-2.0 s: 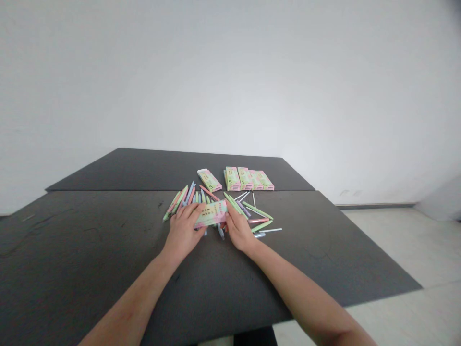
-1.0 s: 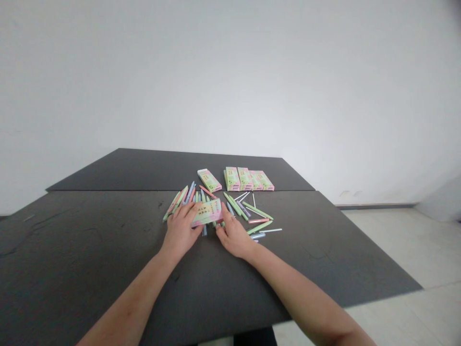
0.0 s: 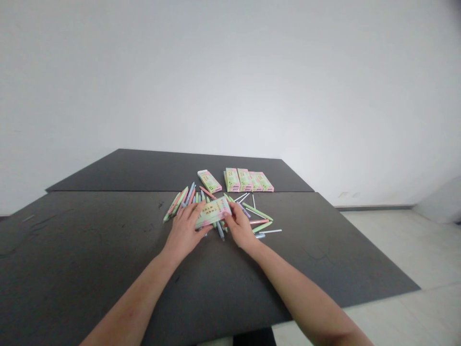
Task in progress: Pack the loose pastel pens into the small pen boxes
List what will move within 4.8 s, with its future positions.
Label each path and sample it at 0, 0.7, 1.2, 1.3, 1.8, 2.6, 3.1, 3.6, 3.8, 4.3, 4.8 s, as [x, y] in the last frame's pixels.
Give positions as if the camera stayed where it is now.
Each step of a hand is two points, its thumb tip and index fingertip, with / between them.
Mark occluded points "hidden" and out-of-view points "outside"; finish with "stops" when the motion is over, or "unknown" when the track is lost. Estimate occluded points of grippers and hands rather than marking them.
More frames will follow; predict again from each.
green and pink pen box: [212, 212] [219, 207] [223, 204] [229, 200] [262, 175] [256, 179] stops
green and pink pen box: [210, 181] [210, 181] [210, 181] [210, 181] [210, 181] [210, 181] [210, 181] [210, 181] [210, 181] [207, 180] [206, 171]
left hand: [208, 224]/[205, 201] [213, 226]/[206, 206] [218, 227]/[215, 206] [215, 224]/[216, 207] [203, 219]/[212, 209] [201, 220]/[209, 211] [202, 221]/[211, 211] [201, 222]/[211, 212] [201, 223]/[211, 212] [202, 224]/[212, 213] [196, 211]/[199, 199]
right hand: [225, 213]/[224, 205] [226, 208]/[227, 206] [226, 208]/[224, 205] [233, 203]/[231, 200] [268, 176]/[264, 179] [258, 180]/[260, 179] [262, 177]/[261, 182] [224, 175]/[226, 173] [207, 182]/[213, 179] [204, 186]/[214, 182] [208, 183]/[216, 176]

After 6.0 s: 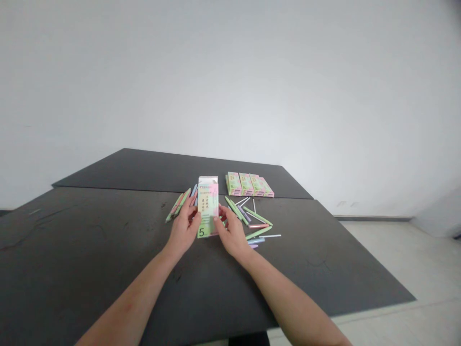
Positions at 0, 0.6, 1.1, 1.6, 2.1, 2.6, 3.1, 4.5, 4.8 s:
green and pink pen box: [207, 208] [213, 208] [204, 201] [200, 201] [200, 202] [200, 204] [200, 206] [203, 210] [204, 211]
pastel blue pen: [219, 228] [219, 228] [219, 228] [220, 225] [224, 218] [242, 188] [234, 201] [225, 211] [225, 211]
left hand: [201, 213]/[197, 196] [214, 228]/[206, 200] [202, 217]/[195, 194] [197, 215]/[191, 195] [195, 215]/[191, 196] [192, 217]/[192, 196] [191, 217]/[194, 197] [193, 218]/[198, 200] [194, 219]/[201, 200]
right hand: [215, 219]/[216, 208] [214, 220]/[217, 223] [230, 214]/[227, 214] [219, 234]/[226, 232] [230, 226]/[232, 225] [261, 194]/[258, 197] [253, 200]/[251, 200] [234, 210]/[232, 209] [228, 212]/[230, 211]

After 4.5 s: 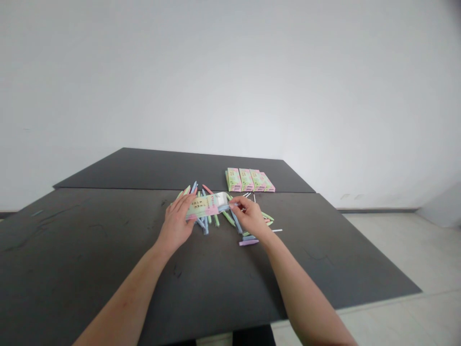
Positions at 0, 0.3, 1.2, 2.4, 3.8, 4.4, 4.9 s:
pastel blue pen: [206, 225] [206, 225] [206, 225] [206, 223] [248, 192] [237, 198] [227, 202]
right hand: [233, 206]/[231, 205] [227, 208]/[229, 207] [231, 212]/[224, 209] [203, 233]/[213, 228] [271, 188]/[269, 189] unknown

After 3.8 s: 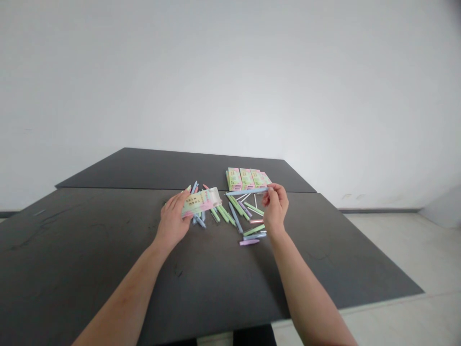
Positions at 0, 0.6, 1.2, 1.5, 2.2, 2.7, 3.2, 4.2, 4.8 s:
pastel blue pen: [247, 191] [235, 197] [226, 202] [224, 203] [221, 206] [220, 206] hidden hidden hidden
pastel blue pen: [201, 222] [201, 222] [201, 222] [201, 222] [201, 222] [201, 222] [201, 222] [203, 216] [227, 200]

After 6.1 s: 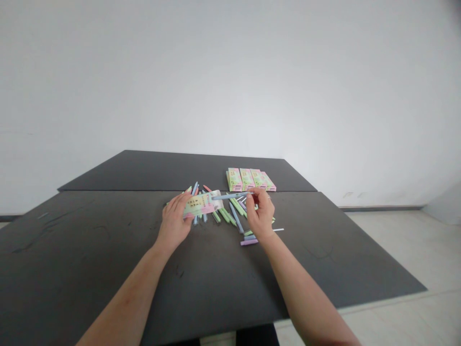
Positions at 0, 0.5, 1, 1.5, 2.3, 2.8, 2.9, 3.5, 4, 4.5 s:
green and pink pen box: [200, 205] [200, 205] [202, 206] [201, 206] [203, 208] [204, 208] [204, 208] [203, 207] [196, 199] [194, 197]
pastel blue pen: [230, 196] [225, 200] [226, 200] [225, 201] [221, 204] [220, 206] [220, 206] [220, 205] hidden hidden
left hand: [189, 214]/[192, 196] [191, 215]/[195, 195] [191, 216]/[196, 196] [190, 216]/[196, 196] [192, 216]/[198, 197] [192, 216]/[199, 198] [193, 217]/[199, 198] [192, 216]/[198, 196] [187, 211]/[186, 192] [186, 210]/[182, 191]
right hand: [250, 196]/[248, 192] [239, 199]/[236, 198] [235, 202]/[232, 198] [234, 206]/[229, 198] [227, 208]/[219, 203] [225, 208]/[220, 205] [224, 208]/[219, 206] [227, 207]/[221, 203] [215, 215]/[212, 210] [203, 220]/[210, 216]

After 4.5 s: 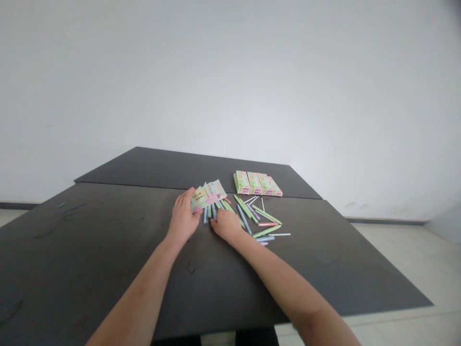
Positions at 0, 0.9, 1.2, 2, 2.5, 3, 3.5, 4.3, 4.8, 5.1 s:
green and pink pen box: [206, 196] [209, 199] [210, 203] [211, 205] [212, 205] [213, 207] [214, 209] stops
pastel blue pen: [214, 212] [241, 196] [253, 194] [249, 202] [250, 199] [249, 200] [243, 204] [239, 205] stops
left hand: [198, 208]/[196, 189] [201, 211]/[200, 193] [200, 213]/[203, 196] [201, 214]/[205, 197] [202, 214]/[206, 198] [203, 215]/[208, 198] [204, 216]/[210, 200] stops
right hand: [213, 219]/[219, 216] [255, 201]/[253, 202] [272, 199]/[271, 199] [264, 206]/[261, 204] [264, 207]/[262, 202] [262, 207]/[260, 203] [253, 208]/[249, 205] [240, 210]/[236, 204] stops

